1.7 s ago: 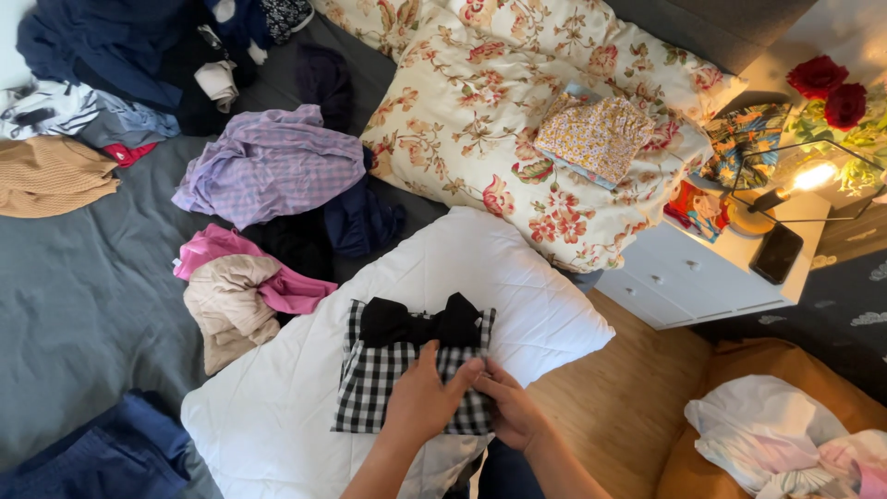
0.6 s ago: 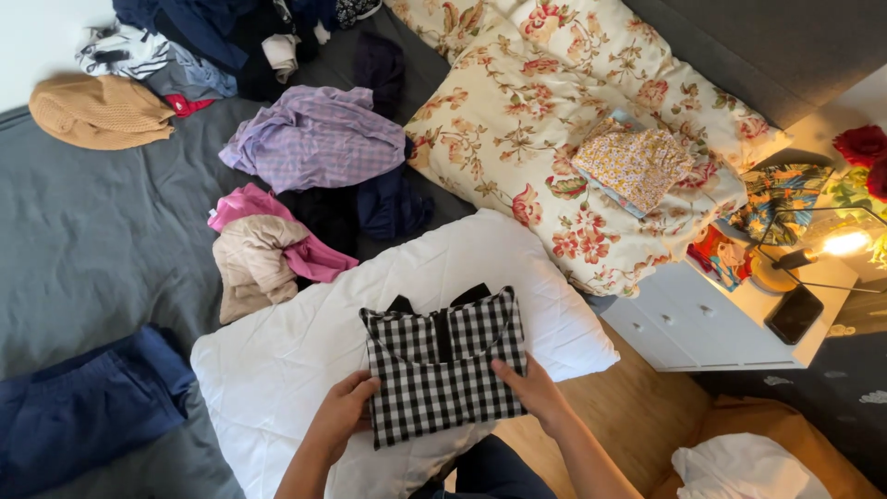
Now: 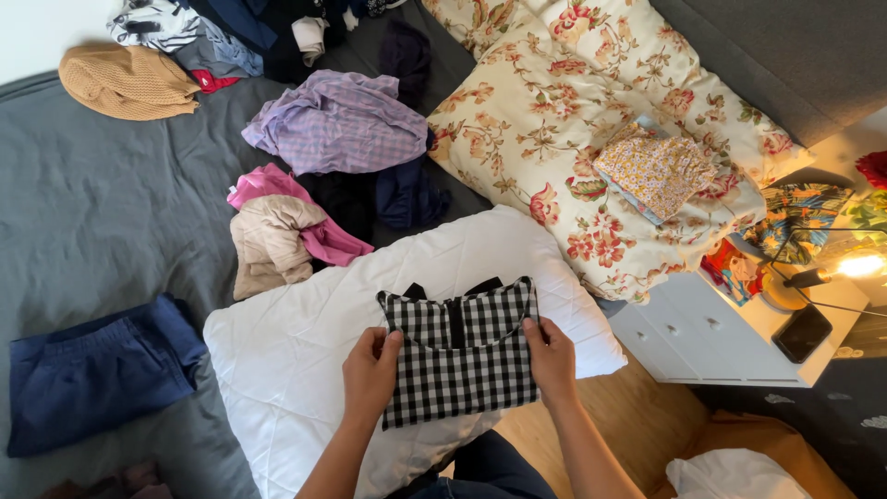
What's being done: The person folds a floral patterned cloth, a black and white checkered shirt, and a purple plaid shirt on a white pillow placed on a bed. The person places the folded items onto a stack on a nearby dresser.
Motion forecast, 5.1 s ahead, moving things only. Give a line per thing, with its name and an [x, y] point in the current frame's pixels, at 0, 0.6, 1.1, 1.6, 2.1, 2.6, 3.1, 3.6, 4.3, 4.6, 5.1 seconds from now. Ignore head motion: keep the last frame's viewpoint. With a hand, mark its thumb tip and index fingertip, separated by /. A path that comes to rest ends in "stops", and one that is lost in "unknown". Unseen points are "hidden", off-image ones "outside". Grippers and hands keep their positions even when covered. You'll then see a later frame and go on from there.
black and white checkered shirt: [457, 355] [460, 357] [460, 326] [529, 106] [526, 90] [551, 83] stops
purple plaid shirt: [338, 125] [338, 125] [338, 125] [338, 125] [338, 125] [317, 102] [406, 222] [386, 306] [485, 347] [377, 352] [375, 329]
left hand: [397, 333]/[391, 337] [413, 375]/[384, 368] [409, 350]/[418, 342] [472, 123]/[479, 119] [476, 107]/[478, 106] [394, 160]/[368, 144] [464, 326]/[463, 325] [357, 403]/[326, 392] [325, 381]/[333, 347] [283, 394]/[261, 376] [370, 414]/[379, 384]
right hand: [527, 320]/[523, 331] [522, 339]/[538, 337] [509, 318]/[489, 321] [580, 123]/[561, 127] [562, 109]/[567, 108] [510, 122]/[516, 100] [452, 249]/[442, 206] [458, 300]/[460, 294] [658, 238]/[646, 206] [449, 299]/[444, 255] [465, 315]/[478, 273]

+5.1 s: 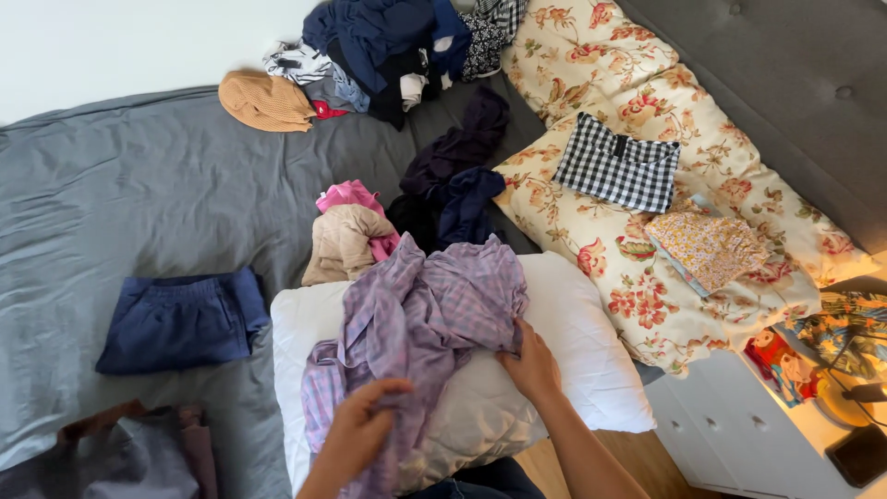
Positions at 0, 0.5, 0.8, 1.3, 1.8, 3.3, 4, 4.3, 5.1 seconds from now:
purple plaid shirt: [413, 340] [404, 338] [412, 350] [470, 361] [486, 379] [480, 396] [483, 383] [485, 380] [476, 379]
left hand: [388, 417]/[405, 389] [439, 448]/[482, 395] [464, 450]/[490, 417] [410, 295]/[420, 267] [449, 320]/[448, 293] [483, 335]/[467, 302] [507, 458]/[523, 438] [505, 392]/[497, 338] [550, 378]/[550, 338]
right hand: [499, 354]/[520, 317] [489, 318]/[497, 292] [487, 379]/[486, 380] [614, 352]/[616, 327] [567, 316]/[560, 292] [580, 348]/[516, 342] [585, 321]/[558, 331] [579, 327]/[531, 328] [564, 374]/[555, 366]

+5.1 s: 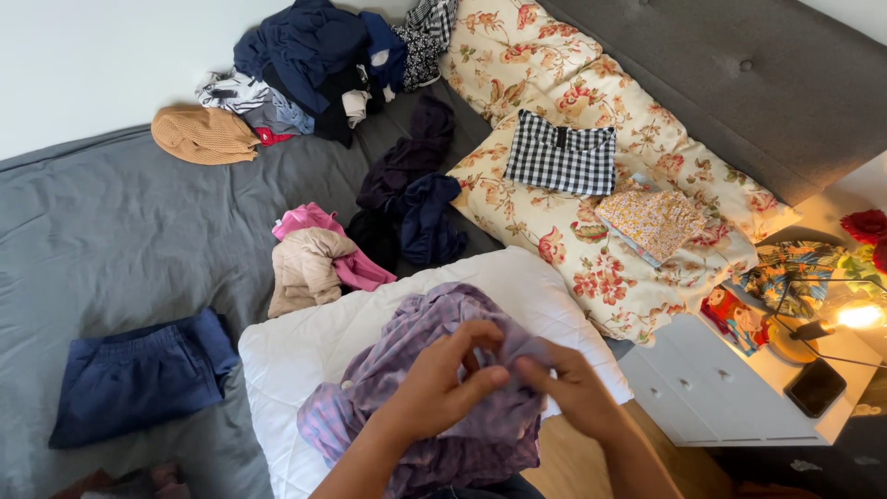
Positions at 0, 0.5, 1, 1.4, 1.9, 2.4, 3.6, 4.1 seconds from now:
purple plaid shirt: [437, 391] [449, 359] [416, 380] [408, 378] [396, 376] [399, 382] [411, 378] [416, 346]
left hand: [503, 375]/[498, 337] [385, 331]/[372, 314] [406, 369]/[410, 355] [499, 377]/[512, 367] [490, 334]/[478, 337] [461, 386]/[438, 367] [405, 324]/[411, 307] [412, 269]/[400, 217]
right hand: [521, 369]/[513, 363] [675, 350]/[679, 329] [519, 386]/[537, 351] [522, 347]/[511, 345] [564, 336]/[590, 296] [525, 374]/[525, 339] [480, 387]/[494, 397] [506, 223]/[550, 183]

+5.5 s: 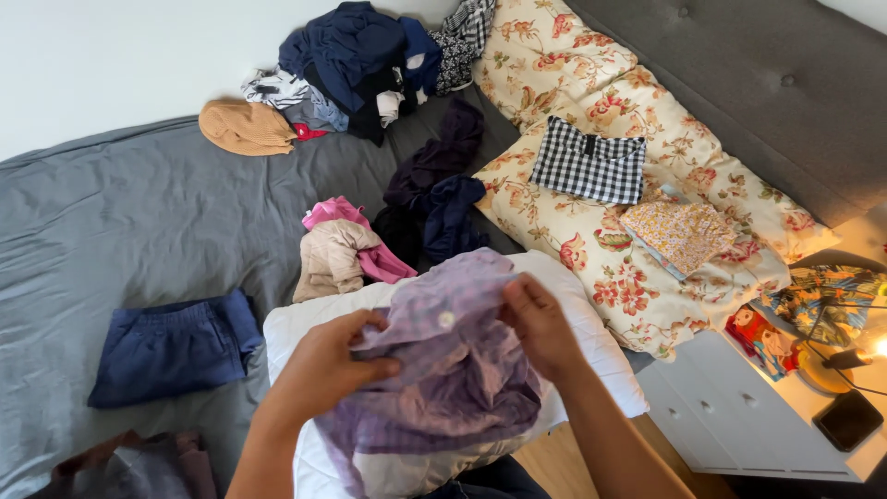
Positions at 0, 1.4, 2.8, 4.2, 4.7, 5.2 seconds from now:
purple plaid shirt: [437, 363] [495, 342] [488, 354] [496, 366] [433, 304] [431, 332]
left hand: [396, 367]/[385, 322] [345, 381]/[343, 370] [510, 337]/[506, 335] [374, 388]/[385, 386] [399, 303]/[381, 261] [384, 411]/[388, 406]
right hand: [509, 297]/[490, 296] [620, 355]/[593, 345] [578, 345]/[570, 334] [578, 404]/[556, 391] [517, 329]/[486, 311] [544, 332]/[527, 319]

